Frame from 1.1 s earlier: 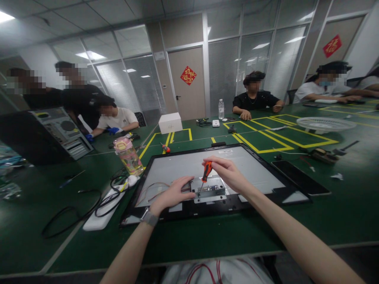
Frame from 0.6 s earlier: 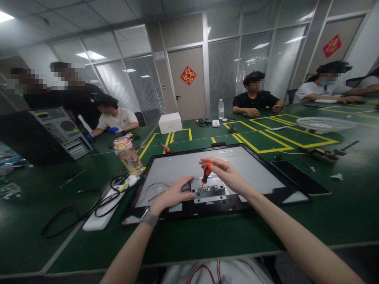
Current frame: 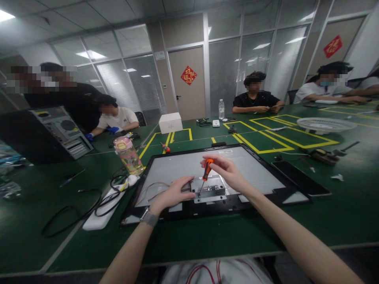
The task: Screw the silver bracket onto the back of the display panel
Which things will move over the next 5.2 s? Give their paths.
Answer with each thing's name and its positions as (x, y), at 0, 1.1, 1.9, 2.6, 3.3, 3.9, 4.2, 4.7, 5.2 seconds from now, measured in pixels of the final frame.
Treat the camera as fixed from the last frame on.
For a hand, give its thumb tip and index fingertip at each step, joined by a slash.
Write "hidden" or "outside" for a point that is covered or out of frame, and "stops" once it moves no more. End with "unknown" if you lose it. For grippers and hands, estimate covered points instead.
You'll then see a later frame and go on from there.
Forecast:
orange and black screwdriver: (205, 176) (205, 176) (204, 174) (216, 171) stops
right hand: (210, 165)/(204, 158) (210, 167)/(202, 156) (207, 170)/(202, 153) (213, 162)/(209, 153) (212, 164)/(208, 157) (213, 163)/(209, 156) (213, 163)/(209, 157) (214, 162)/(211, 154) (213, 164)/(209, 157)

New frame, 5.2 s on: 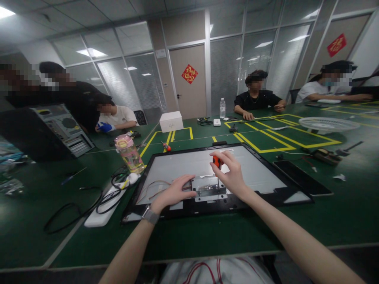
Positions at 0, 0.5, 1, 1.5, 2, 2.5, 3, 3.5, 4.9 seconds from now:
right hand: (213, 163)/(209, 156) (219, 155)/(212, 153) (219, 155)/(214, 156) (219, 156)/(215, 157) (218, 156)/(215, 156) (218, 156)/(216, 157) (219, 155)/(214, 156) (219, 155)/(214, 157) (219, 159)/(213, 158)

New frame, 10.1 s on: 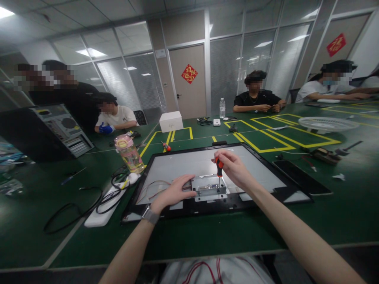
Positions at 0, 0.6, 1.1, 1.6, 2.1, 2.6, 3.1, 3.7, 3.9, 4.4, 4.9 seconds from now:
right hand: (218, 155)/(216, 158) (221, 153)/(212, 152) (220, 155)/(217, 154) (222, 153)/(215, 156) (217, 158)/(213, 157) (217, 160)/(211, 156) (215, 163)/(211, 159) (221, 159)/(212, 157) (215, 162)/(212, 159) stops

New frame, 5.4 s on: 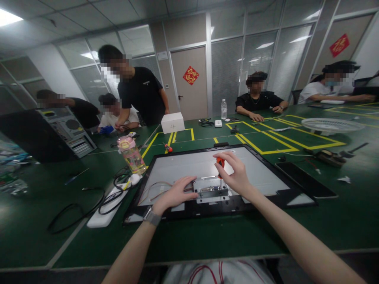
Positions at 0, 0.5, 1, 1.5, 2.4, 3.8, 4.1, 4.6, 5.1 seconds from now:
orange and black screwdriver: (220, 173) (222, 173) (223, 173) (223, 173) (223, 173) (216, 170) (214, 173) (212, 175) (206, 177)
right hand: (218, 164)/(214, 158) (225, 160)/(217, 156) (226, 160)/(216, 157) (226, 160)/(217, 157) (219, 163)/(217, 159) (223, 154)/(223, 154) (217, 160)/(217, 158) (214, 165)/(214, 160) (211, 168)/(203, 159)

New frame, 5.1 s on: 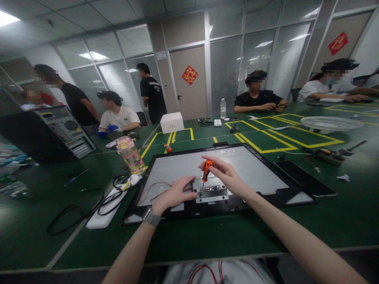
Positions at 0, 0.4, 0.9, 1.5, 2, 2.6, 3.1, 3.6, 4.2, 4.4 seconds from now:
right hand: (209, 168)/(202, 159) (211, 169)/(208, 167) (213, 162)/(205, 156) (212, 167)/(205, 156) (211, 166)/(206, 158) (214, 161)/(208, 158) (216, 160)/(210, 157) (214, 161)/(209, 158) stops

